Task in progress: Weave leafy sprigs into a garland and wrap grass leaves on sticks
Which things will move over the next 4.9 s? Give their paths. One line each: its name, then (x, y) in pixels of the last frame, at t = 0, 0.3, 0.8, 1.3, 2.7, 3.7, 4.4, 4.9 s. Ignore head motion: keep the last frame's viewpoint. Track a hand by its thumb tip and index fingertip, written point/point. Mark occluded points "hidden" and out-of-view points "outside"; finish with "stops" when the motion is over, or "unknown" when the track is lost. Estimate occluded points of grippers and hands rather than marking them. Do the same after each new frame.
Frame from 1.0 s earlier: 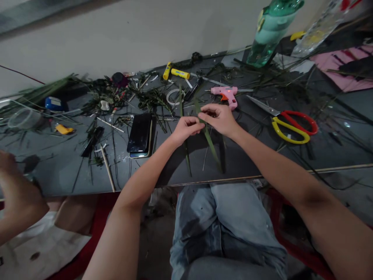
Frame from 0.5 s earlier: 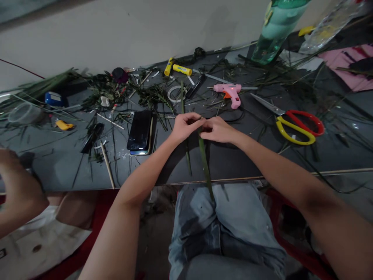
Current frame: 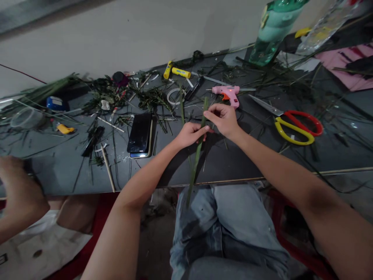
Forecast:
long green grass leaf: (197, 156) (203, 142) (226, 131) (246, 129) (226, 145) (223, 143) (245, 130) (244, 130)
thin wire stick: (206, 156) (206, 156) (214, 126) (212, 135) (202, 132) (204, 130) stops
left hand: (213, 127)/(204, 139) (211, 129)/(194, 139) (215, 143)/(214, 142) (207, 141)/(214, 141) (196, 124)/(198, 124) (197, 133)/(205, 132) (203, 129)/(205, 130) (203, 130)/(206, 132)
right hand: (201, 111)/(208, 117) (215, 96)/(218, 104) (251, 92)/(259, 95) (265, 118)/(275, 101) (247, 147)/(236, 137) (230, 141)/(221, 138) (224, 157)/(211, 152) (221, 157)/(210, 153)

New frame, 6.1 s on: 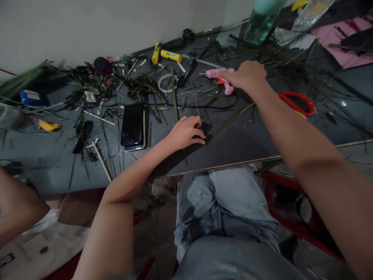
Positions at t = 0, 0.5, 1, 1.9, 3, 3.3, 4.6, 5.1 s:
pink hot glue gun: (222, 76) hidden hidden (221, 119) stops
long green grass leaf: (232, 120) (231, 120) (221, 128) (216, 137) (216, 135) stops

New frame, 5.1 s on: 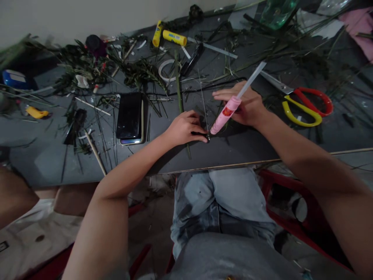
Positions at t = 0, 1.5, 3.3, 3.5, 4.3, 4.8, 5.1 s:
pink hot glue gun: (226, 114) (231, 53) (233, 57) stops
long green grass leaf: (221, 131) (237, 118) (238, 117) (238, 117) (224, 128) (242, 114) (239, 115)
long green grass leaf: (181, 102) (181, 102) (234, 152) (241, 159) (229, 134) (219, 142) (219, 146)
right hand: (223, 108)/(212, 101) (218, 46)/(234, 52) (239, 152)/(232, 145) (247, 151)/(248, 148) (238, 123)/(225, 127) (220, 141)/(220, 138) (231, 141)/(227, 145)

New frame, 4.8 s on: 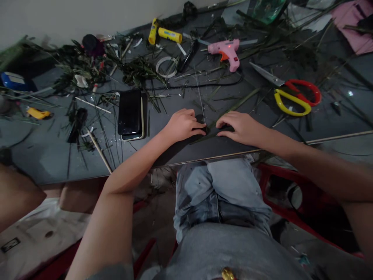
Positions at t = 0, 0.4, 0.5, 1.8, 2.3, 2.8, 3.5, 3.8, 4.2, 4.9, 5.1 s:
long green grass leaf: (236, 106) (234, 107) (234, 107) (234, 108) (233, 108) (215, 124) (249, 100) stops
long green grass leaf: (216, 134) (216, 138) (217, 136) (224, 143) (249, 121) (230, 112) (225, 124) (234, 126) stops
right hand: (216, 133)/(217, 130) (227, 132)/(224, 136) (230, 134)/(225, 137) (230, 135)/(228, 136) (267, 114)/(256, 115) (218, 117)/(213, 115) (207, 127)/(212, 127) (207, 129)/(214, 129) (203, 128)/(212, 127) (207, 127)/(213, 126) (207, 127)/(214, 125)

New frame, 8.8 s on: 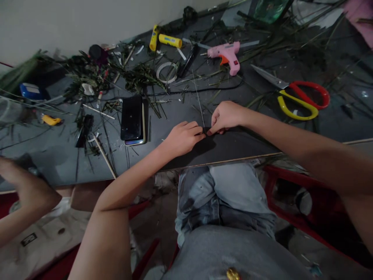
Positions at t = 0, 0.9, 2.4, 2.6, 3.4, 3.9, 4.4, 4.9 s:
long green grass leaf: (252, 102) (254, 102) (239, 113) (237, 111) (238, 108) (238, 110) (233, 112) (251, 101)
long green grass leaf: (242, 131) (241, 130) (248, 109) (243, 109) (246, 103) (247, 102) (242, 106) (261, 94)
left hand: (199, 137)/(202, 137) (195, 140)/(201, 138) (198, 142)/(201, 139) (199, 142)/(198, 141) (203, 144)/(202, 138) (202, 144)/(203, 137) (199, 147)/(206, 136) (198, 149)/(200, 136)
right hand: (207, 135)/(214, 132) (207, 134)/(215, 132) (275, 90)/(273, 66) unknown

